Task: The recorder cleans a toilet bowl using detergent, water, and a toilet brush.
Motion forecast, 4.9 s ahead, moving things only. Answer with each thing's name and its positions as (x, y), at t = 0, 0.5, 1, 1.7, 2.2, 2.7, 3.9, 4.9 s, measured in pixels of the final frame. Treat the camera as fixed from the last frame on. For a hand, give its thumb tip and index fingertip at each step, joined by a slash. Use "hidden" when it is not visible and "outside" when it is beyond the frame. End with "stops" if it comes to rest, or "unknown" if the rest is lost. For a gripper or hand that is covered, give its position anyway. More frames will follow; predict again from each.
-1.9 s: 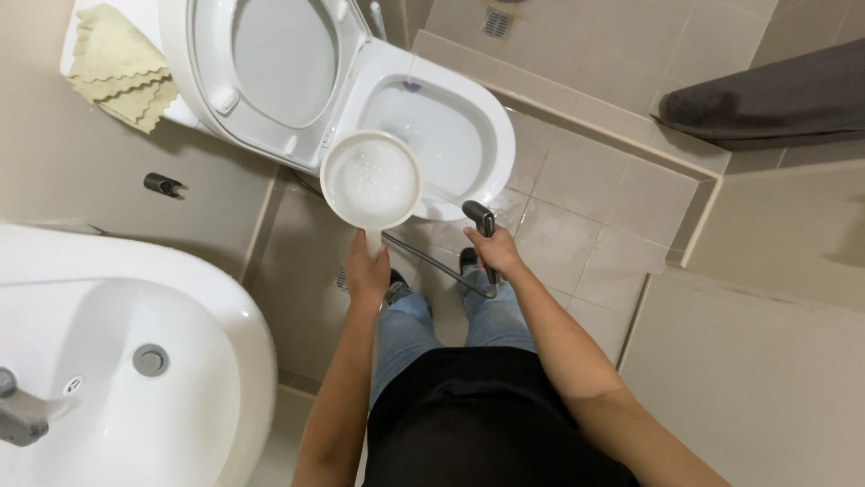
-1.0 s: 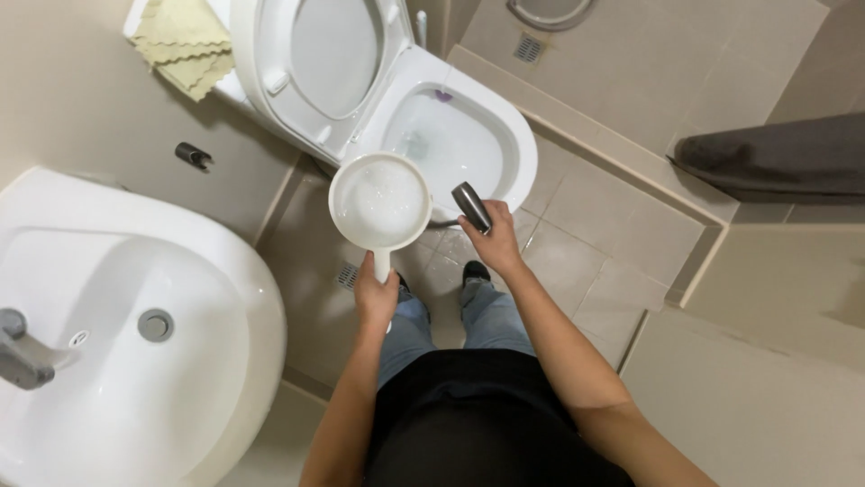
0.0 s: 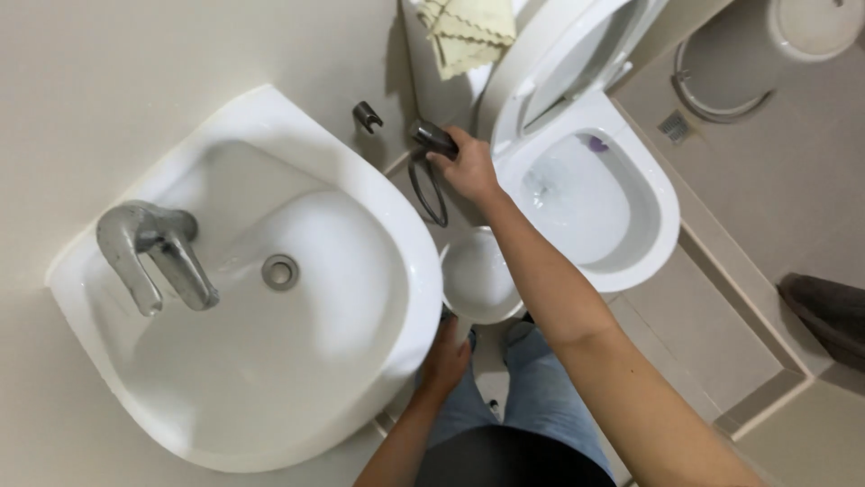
white plastic water dipper: (480, 280) (466, 275) (465, 280) (534, 227) (561, 202) (567, 201) (569, 195) (569, 205)
metal bidet sprayer with hose: (435, 142) (386, 94) (370, 97) (308, 110) stops
white toilet brush with black bristles: (620, 74) (620, 74) (620, 74) (620, 74) (620, 74) (594, 102) (648, 128) (675, 242)
left hand: (465, 339)/(462, 314) (460, 332)/(455, 328) (461, 339)/(450, 318) (525, 288)/(513, 264) (567, 257)/(548, 240) (573, 255)/(556, 238) (575, 248)/(558, 232) (567, 265)/(553, 242)
right hand: (430, 159)/(438, 135) (378, 93)/(383, 78) (390, 105)/(392, 72) (646, 222)/(644, 219) (646, 121)/(647, 96) (606, 106)/(602, 88) (696, 141)/(692, 145) (722, 333)/(710, 325)

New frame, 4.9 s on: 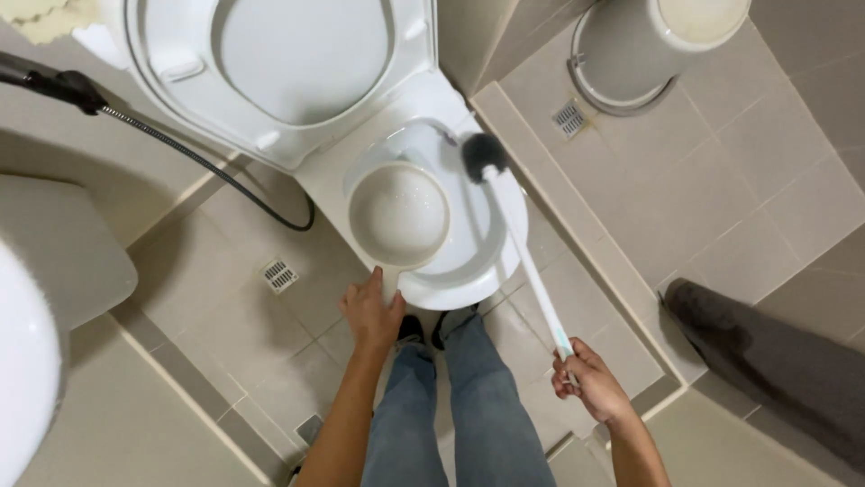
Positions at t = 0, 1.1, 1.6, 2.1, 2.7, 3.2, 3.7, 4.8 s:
white plastic water dipper: (399, 219) (398, 232) (406, 231) (416, 239) (379, 285) (383, 288) (381, 290) (371, 292)
white toilet brush with black bristles: (524, 257) (495, 332) (498, 339) (504, 346) (523, 346) (529, 320) (501, 299) (439, 244)
left hand: (399, 294)/(379, 268) (393, 301)/(379, 271) (396, 297)/(386, 267) (407, 307)/(395, 277) (393, 349)/(370, 326) (392, 353)/(370, 332) (391, 354)/(367, 335) (386, 354)/(363, 336)
right hand: (566, 365)/(555, 354) (535, 398)/(538, 405) (536, 403)/(543, 408) (535, 403)/(539, 404) (548, 415)/(545, 408) (555, 380)/(545, 378) (533, 347)/(536, 338) (478, 282)/(492, 274)

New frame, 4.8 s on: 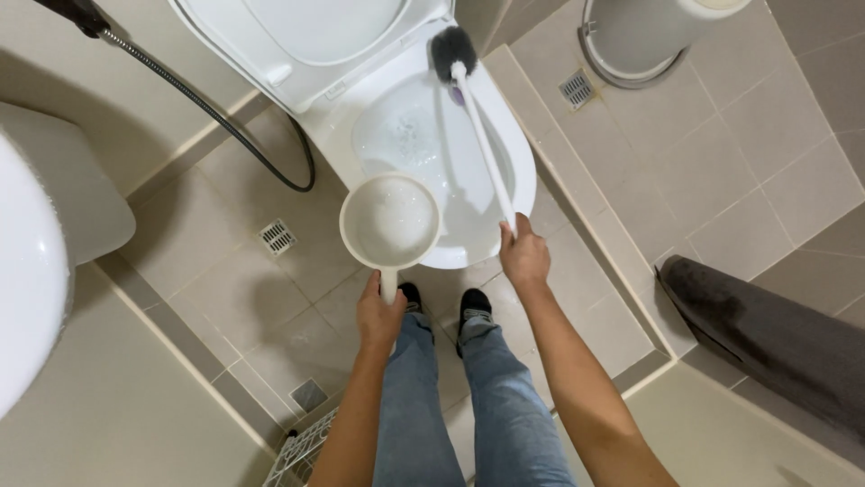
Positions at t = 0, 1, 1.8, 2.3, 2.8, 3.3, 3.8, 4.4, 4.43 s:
white plastic water dipper: (389, 226) (381, 227) (368, 234) (367, 237) (366, 237) (368, 240) (368, 247) (362, 257) (362, 257)
white toilet brush with black bristles: (489, 160) (463, 163) (437, 196) (452, 157) (437, 163) (516, 130) (442, 184) (423, 195) (427, 202)
left hand: (400, 289)/(376, 271) (397, 291)/(372, 273) (389, 296)/(363, 281) (388, 300)/(362, 284) (388, 300)/(362, 285) (389, 304)/(363, 289) (390, 310)/(364, 295) (391, 315)/(364, 303) (391, 316)/(364, 304)
right hand: (500, 224)/(513, 220) (486, 235)/(499, 225) (485, 253)/(494, 236) (488, 224)/(500, 211) (491, 220)/(499, 204) (537, 200)/(545, 190) (495, 239)/(499, 220) (474, 251)/(479, 234) (480, 259)/(485, 243)

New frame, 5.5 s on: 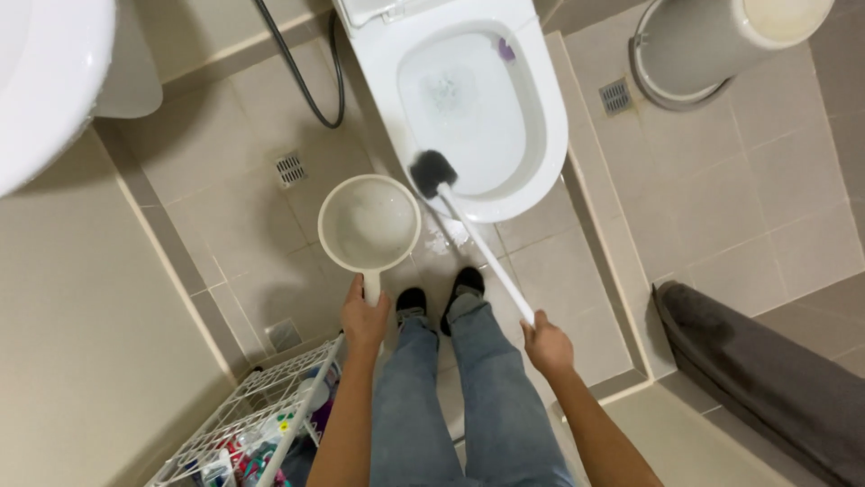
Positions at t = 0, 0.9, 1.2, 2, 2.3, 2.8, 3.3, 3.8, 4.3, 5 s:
white plastic water dipper: (369, 229) (359, 249) (378, 253) (440, 283) (455, 271) (480, 238) (481, 226) (436, 247) (430, 256) (425, 251)
white toilet brush with black bristles: (489, 257) (459, 238) (517, 304) (550, 328) (541, 323) (537, 316) (542, 310) (570, 293) (565, 292) (515, 309)
left hand: (384, 293)/(358, 274) (365, 316)/(344, 294) (383, 322)/(362, 298) (436, 348)/(417, 321) (449, 336)/(432, 307) (465, 302)/(454, 268) (467, 288)/(455, 254) (429, 308)/(411, 280) (425, 315)/(406, 290) (425, 315)/(403, 290)
right hand: (521, 322)/(535, 327) (487, 301)/(502, 309) (537, 381)/(550, 393) (574, 399)/(586, 412) (561, 395)/(569, 406) (557, 385)/(564, 398) (564, 374)/(573, 385) (590, 361)/(598, 372) (586, 362)/(596, 372) (535, 375)/(545, 383)

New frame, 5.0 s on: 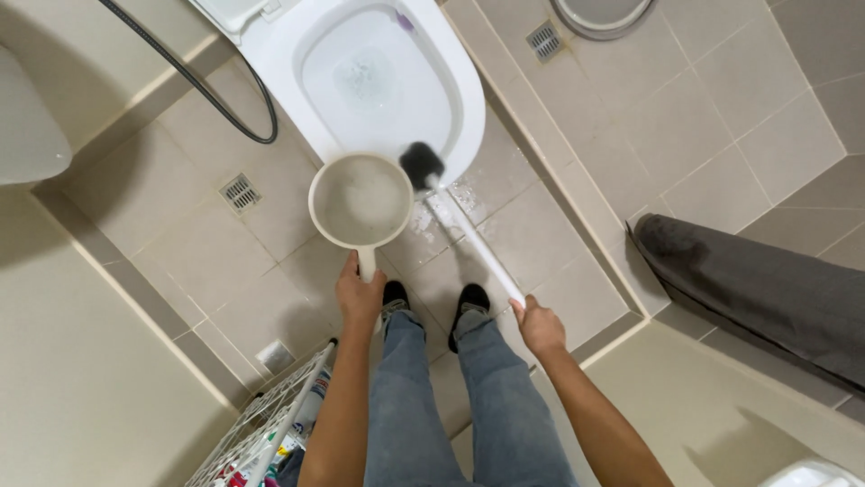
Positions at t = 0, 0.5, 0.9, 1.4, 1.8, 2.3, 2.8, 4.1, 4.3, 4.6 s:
white plastic water dipper: (361, 206) (357, 210) (352, 209) (344, 206) (345, 207) (335, 202) (334, 201) (361, 198) (364, 194) (379, 185)
white toilet brush with black bristles: (477, 242) (440, 238) (456, 242) (456, 229) (436, 223) (428, 228) (430, 222) (508, 221) (486, 253) (503, 214)
left hand: (378, 269)/(352, 251) (380, 272)/(351, 254) (373, 271)/(347, 254) (368, 268)/(342, 252) (369, 268)/(343, 253) (359, 263)/(333, 248) (357, 264)/(330, 247) (376, 263)/(351, 243) (382, 259)/(357, 239) (400, 249)/(373, 229)
right hand: (511, 300)/(526, 307) (468, 294)/(479, 302) (488, 301)/(501, 312) (487, 292)/(493, 283) (449, 262)/(453, 237) (440, 276)/(442, 249) (447, 277)/(446, 250) (522, 288)/(520, 260) (517, 310)/(507, 285) (527, 271)/(520, 243)

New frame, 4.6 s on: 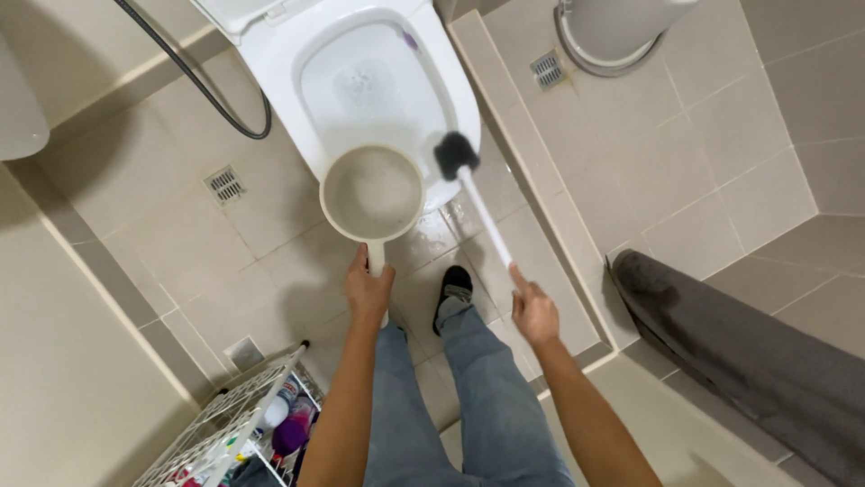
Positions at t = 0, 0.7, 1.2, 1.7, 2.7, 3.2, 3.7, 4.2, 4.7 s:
white plastic water dipper: (372, 199) (413, 194) (418, 191) (419, 188) (414, 171) (415, 152) (407, 30) outside (366, 81)
white toilet brush with black bristles: (495, 235) (512, 240) (511, 213) (502, 136) (496, 110) (513, 162) (488, 92) (479, 46) (450, 63)
left hand: (389, 266)/(363, 243) (431, 254)/(403, 236) (434, 252)/(408, 234) (438, 249)/(410, 232) (434, 232)/(408, 216) (431, 213)/(406, 195) (422, 103)/(395, 79) (421, 56)/(405, 44) (376, 142)/(351, 127)
right hand: (515, 294)/(510, 266) (530, 302)/(530, 273) (524, 273)/(528, 242) (524, 199)/(521, 166) (506, 170)/(508, 135) (530, 218)/(532, 191) (505, 157)/(507, 132) (488, 114)/(490, 86) (468, 124)/(467, 98)

